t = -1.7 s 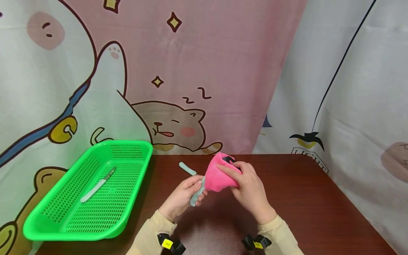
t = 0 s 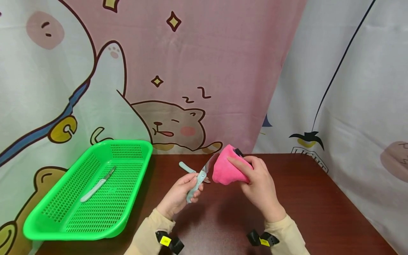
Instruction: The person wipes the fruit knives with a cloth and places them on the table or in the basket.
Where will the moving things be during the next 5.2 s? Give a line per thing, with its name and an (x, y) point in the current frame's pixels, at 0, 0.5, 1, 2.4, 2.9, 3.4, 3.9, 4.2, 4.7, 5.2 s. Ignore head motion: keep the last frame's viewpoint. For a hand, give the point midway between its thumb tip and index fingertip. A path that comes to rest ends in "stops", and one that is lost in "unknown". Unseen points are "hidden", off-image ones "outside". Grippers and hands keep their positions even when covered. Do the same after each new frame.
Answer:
pink cloth: (227, 166) (214, 176) (212, 179) (232, 164) (235, 162) (233, 163) (219, 171) (214, 175) (214, 176) (223, 169)
fruit knife with pale blue handle: (201, 178) (196, 187) (194, 197) (204, 181) (201, 179) (197, 171) (197, 171) (198, 173) stops
left hand: (206, 180) (207, 180) (210, 181) (211, 183) (208, 181) (200, 175) (199, 172) (201, 173) stops
right hand: (241, 168) (225, 177) (222, 179) (245, 166) (248, 165) (247, 165) (232, 173) (224, 177) (223, 178) (236, 171)

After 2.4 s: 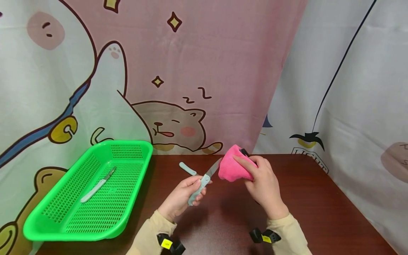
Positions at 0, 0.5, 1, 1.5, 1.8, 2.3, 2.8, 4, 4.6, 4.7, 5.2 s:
pink cloth: (233, 164) (235, 163) (234, 164) (220, 172) (215, 176) (214, 177) (224, 169) (237, 161) (217, 173) stops
fruit knife with pale blue handle: (205, 181) (202, 180) (197, 171) (198, 171) (199, 174) stops
left hand: (212, 183) (208, 181) (201, 175) (200, 172) (202, 174) stops
right hand: (245, 167) (248, 166) (247, 166) (233, 174) (225, 177) (223, 178) (236, 171) (249, 164) (229, 175) (228, 176) (225, 176)

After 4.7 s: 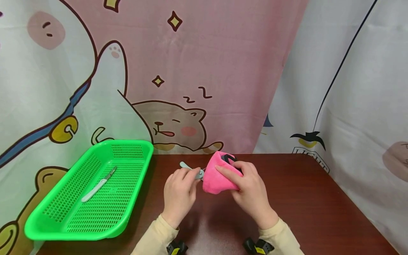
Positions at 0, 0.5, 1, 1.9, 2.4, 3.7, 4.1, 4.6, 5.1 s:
pink cloth: (217, 174) (217, 173) (223, 170) (232, 164) (236, 163) (215, 175) (215, 175) (223, 170) (231, 165)
right hand: (228, 175) (226, 176) (234, 172) (243, 167) (247, 165) (226, 177) (223, 178) (234, 172) (242, 168)

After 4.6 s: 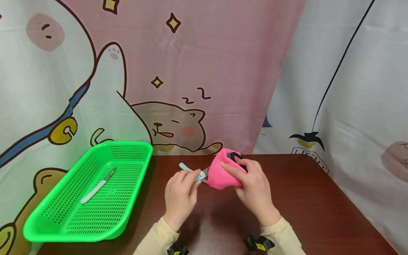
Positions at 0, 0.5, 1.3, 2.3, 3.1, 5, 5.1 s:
pink cloth: (222, 170) (230, 166) (237, 162) stops
fruit knife with pale blue handle: (201, 176) (200, 175) (198, 174) (176, 146) (116, 153) (112, 182) (112, 182)
left hand: (205, 176) (204, 176) (201, 175) (176, 147) (121, 155) (113, 182) (115, 181)
right hand: (233, 172) (241, 168) (250, 164) stops

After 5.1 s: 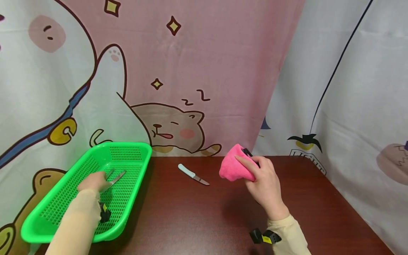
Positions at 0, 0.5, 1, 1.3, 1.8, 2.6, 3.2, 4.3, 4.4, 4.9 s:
pink cloth: (235, 164) (235, 164) (235, 164) (235, 164) (236, 163) (235, 164) (235, 164) (230, 165) (228, 167) (215, 175)
fruit knife with pale blue handle: (193, 175) (193, 175) (193, 175) (193, 175) (193, 175) (195, 174) (193, 179) (203, 166) (205, 167) (202, 189)
left hand: (114, 182) (115, 165) (130, 141) (157, 137) (193, 163) (196, 174) (192, 179) (207, 170) (209, 173) (213, 179)
right hand: (247, 166) (247, 166) (247, 166) (247, 166) (248, 165) (246, 165) (246, 166) (242, 167) (240, 168) (226, 177)

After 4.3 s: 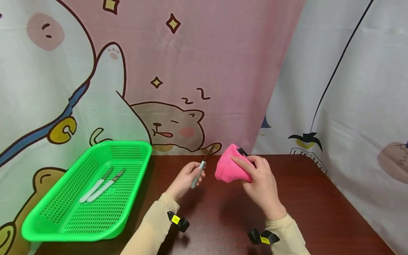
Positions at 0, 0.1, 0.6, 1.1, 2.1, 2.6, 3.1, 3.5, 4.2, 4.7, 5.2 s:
pink cloth: (230, 164) (228, 166) (215, 175) (217, 174) (234, 163) (240, 159) (220, 173) (214, 177) (223, 170) (232, 164) (237, 162)
fruit knife with pale blue handle: (201, 167) (203, 169) (199, 191) (201, 194) (211, 184) (211, 183) (201, 192) (199, 196) (205, 187) (209, 182) (208, 181)
left hand: (207, 169) (209, 172) (213, 178) (214, 183) (217, 187) (216, 185) stops
right hand: (242, 166) (240, 168) (226, 176) (226, 177) (247, 166) (252, 163) (230, 175) (223, 179) (234, 172) (244, 167) (250, 164)

